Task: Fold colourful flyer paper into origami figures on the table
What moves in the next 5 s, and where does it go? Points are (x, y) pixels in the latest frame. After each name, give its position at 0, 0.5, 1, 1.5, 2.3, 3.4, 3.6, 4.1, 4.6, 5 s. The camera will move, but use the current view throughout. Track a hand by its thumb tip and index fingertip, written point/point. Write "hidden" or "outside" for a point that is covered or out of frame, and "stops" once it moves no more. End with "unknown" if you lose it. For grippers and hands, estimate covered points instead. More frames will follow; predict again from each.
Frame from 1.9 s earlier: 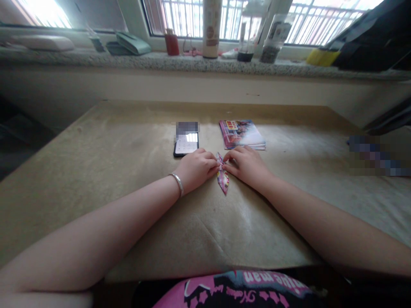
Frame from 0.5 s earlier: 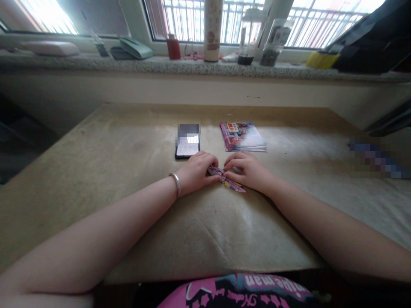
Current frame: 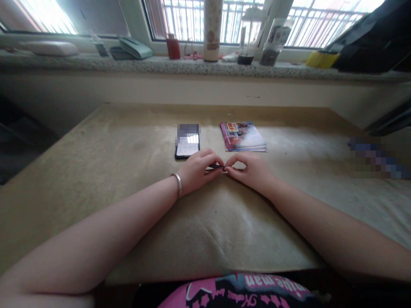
folded colourful flyer origami: (220, 169) (223, 171) (228, 175) (223, 176) (223, 172) (223, 166) (223, 164) stops

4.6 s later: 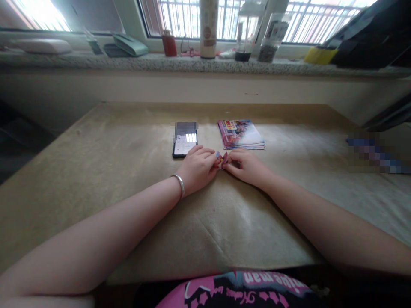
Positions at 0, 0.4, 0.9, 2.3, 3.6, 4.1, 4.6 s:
left hand: (217, 166)/(216, 168) (217, 167)/(216, 167) (218, 165)/(212, 168) (216, 170)/(220, 167) (217, 173)/(225, 165) (217, 176)/(224, 171) (217, 175)/(224, 164)
right hand: (225, 166)/(229, 169) (224, 166)/(228, 169) (223, 162)/(228, 166) (225, 163)/(226, 163) stops

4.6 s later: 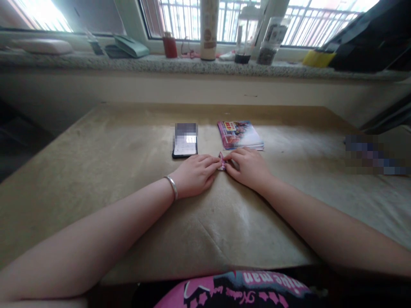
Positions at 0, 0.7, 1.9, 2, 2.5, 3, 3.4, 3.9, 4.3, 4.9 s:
folded colourful flyer origami: (222, 162) (222, 161) (219, 167) (219, 167) (219, 167) (218, 167) (217, 168) (219, 169) stops
left hand: (215, 176)/(223, 165) (215, 177)/(222, 166) (214, 166)/(212, 168) (215, 166)/(212, 167) (214, 165)/(214, 165) (212, 165)/(215, 164) (216, 169)/(217, 167) (217, 167)/(215, 170) (212, 167)/(212, 166) (217, 168)/(217, 169)
right hand: (225, 164)/(225, 162) (223, 167)/(224, 162) (224, 167)/(226, 169) (225, 165)/(225, 167) (225, 163)/(224, 165) (225, 165)/(224, 165) (225, 170)/(225, 168) (225, 168)/(225, 171) (225, 169)/(224, 169) (225, 164)/(224, 162)

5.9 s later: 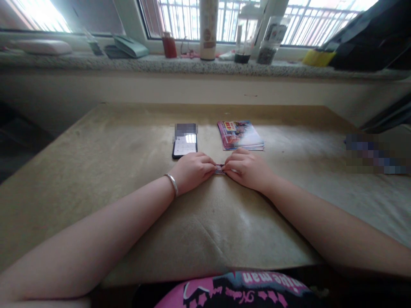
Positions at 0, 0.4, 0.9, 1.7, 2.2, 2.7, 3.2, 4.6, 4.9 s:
folded colourful flyer origami: (219, 169) (219, 170) (218, 170) (216, 164) (215, 167) (218, 158) (218, 159) (217, 176) (216, 179)
left hand: (217, 171)/(217, 171) (216, 174)/(220, 172) (216, 174)/(218, 171) (218, 167)/(217, 167) (216, 154)/(216, 167) (220, 167)/(219, 166) (218, 166)/(219, 167) (222, 175)/(219, 172) (222, 179)/(219, 174)

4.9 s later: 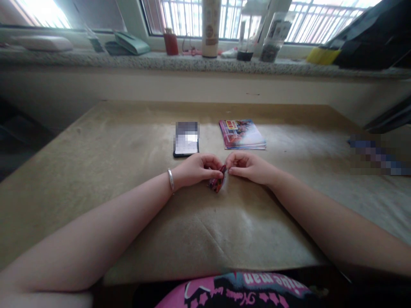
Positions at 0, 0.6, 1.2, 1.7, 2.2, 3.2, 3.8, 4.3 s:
folded colourful flyer origami: (218, 178) (223, 175) (222, 176) (221, 174) (219, 175) (217, 172) (216, 169) (215, 168)
left hand: (224, 178)/(220, 173) (225, 176)/(221, 174) (225, 176)/(222, 179) (224, 172)/(219, 175) (224, 173)/(217, 176) (225, 170)/(216, 173) (224, 167)/(218, 167) (226, 164)/(218, 168)
right hand: (226, 173)/(229, 169) (225, 165)/(229, 164) (226, 168)/(223, 165) (226, 165)/(227, 165) (228, 168)/(224, 165) (228, 164)/(228, 167) (227, 164)/(227, 167) (225, 164)/(227, 167)

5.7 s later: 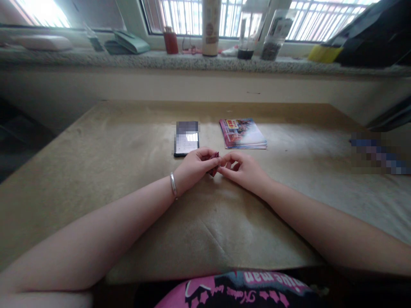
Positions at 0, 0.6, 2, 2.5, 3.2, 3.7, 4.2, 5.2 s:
folded colourful flyer origami: (215, 164) (220, 160) (216, 163) (217, 161) (220, 160) (223, 164) (222, 162) (222, 157)
right hand: (218, 169)/(220, 167) (222, 165)/(226, 166) (223, 163)/(225, 165) (218, 168)/(221, 165) (223, 167)/(227, 167) (229, 153)/(230, 160) (226, 159)/(229, 161) (224, 159)/(228, 162)

